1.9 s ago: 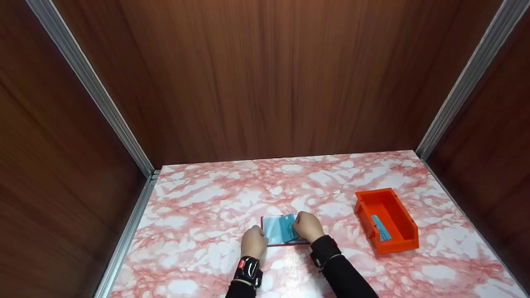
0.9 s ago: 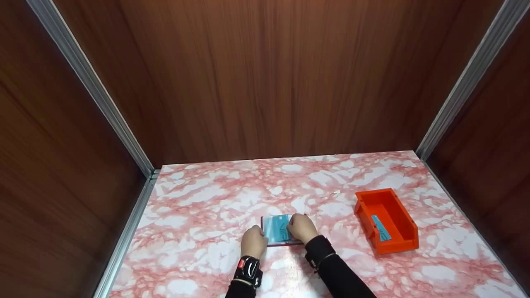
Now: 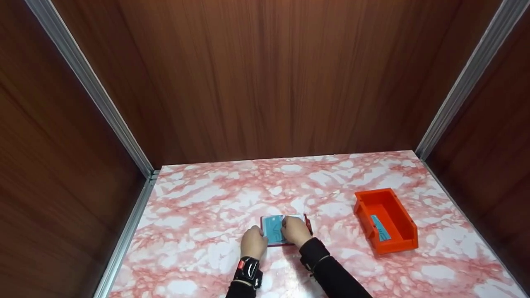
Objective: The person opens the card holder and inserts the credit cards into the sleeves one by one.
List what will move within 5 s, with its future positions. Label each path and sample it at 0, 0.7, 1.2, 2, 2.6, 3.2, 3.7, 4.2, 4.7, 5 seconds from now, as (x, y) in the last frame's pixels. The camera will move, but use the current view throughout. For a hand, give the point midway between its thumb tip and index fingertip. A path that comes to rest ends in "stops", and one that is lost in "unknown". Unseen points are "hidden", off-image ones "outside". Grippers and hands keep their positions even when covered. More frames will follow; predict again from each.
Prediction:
right hand: (288, 225) (286, 227) (289, 219) (299, 211) (301, 211) (302, 212) (301, 215) (302, 218) (301, 220) (298, 221)

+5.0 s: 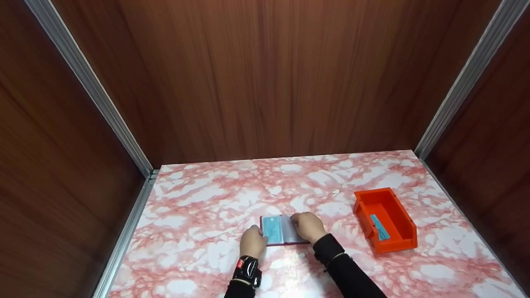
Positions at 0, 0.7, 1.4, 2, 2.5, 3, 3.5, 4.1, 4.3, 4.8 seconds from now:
right hand: (298, 220) (290, 223) (283, 223) (282, 224) (282, 223) (282, 224) (282, 224) (285, 224) (288, 224) (302, 219)

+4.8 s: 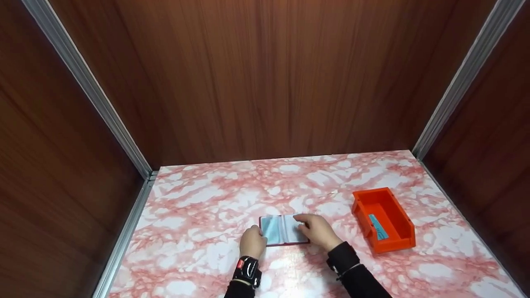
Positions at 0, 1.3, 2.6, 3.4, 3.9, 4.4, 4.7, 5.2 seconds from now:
right hand: (301, 219) (368, 197) (380, 215) (382, 220) unknown

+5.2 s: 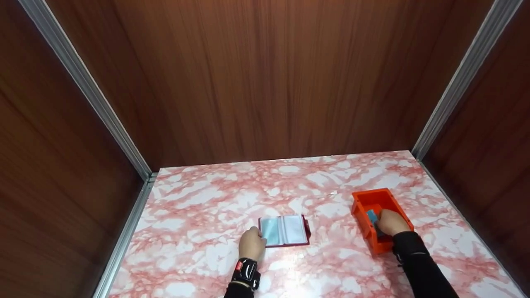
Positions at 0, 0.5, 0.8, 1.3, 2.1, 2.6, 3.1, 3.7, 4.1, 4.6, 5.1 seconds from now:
teal credit card: (375, 222) (377, 220) (378, 215) (380, 202) (355, 197) (339, 199) (324, 204) (310, 211) (303, 217) (295, 223) (289, 226)
right hand: (383, 220) (389, 216) (390, 212) (392, 199) (367, 192) (350, 194) (335, 200) (321, 207) (315, 212) (306, 217) (299, 220)

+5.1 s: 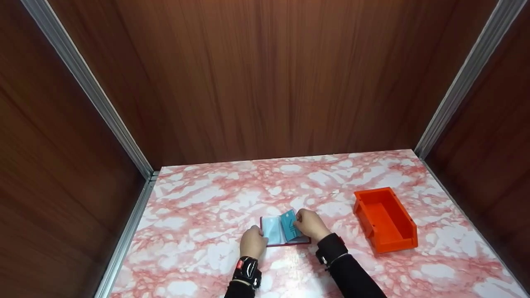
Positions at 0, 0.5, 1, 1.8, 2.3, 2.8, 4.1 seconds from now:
teal credit card: (291, 225) (288, 227) (287, 227) (283, 228) (281, 228) (278, 229) (273, 230)
right hand: (300, 220) (299, 221) (298, 222) (295, 224) (292, 224) (290, 225) (286, 229)

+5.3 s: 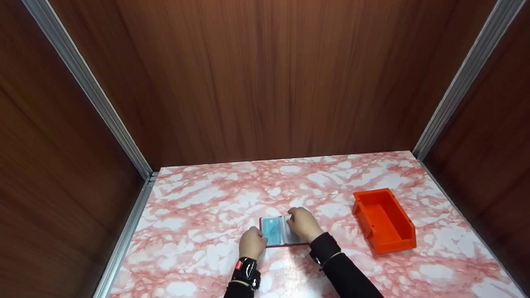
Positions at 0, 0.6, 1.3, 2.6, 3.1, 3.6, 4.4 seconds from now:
right hand: (293, 214) (304, 216) (310, 219) (322, 222) stops

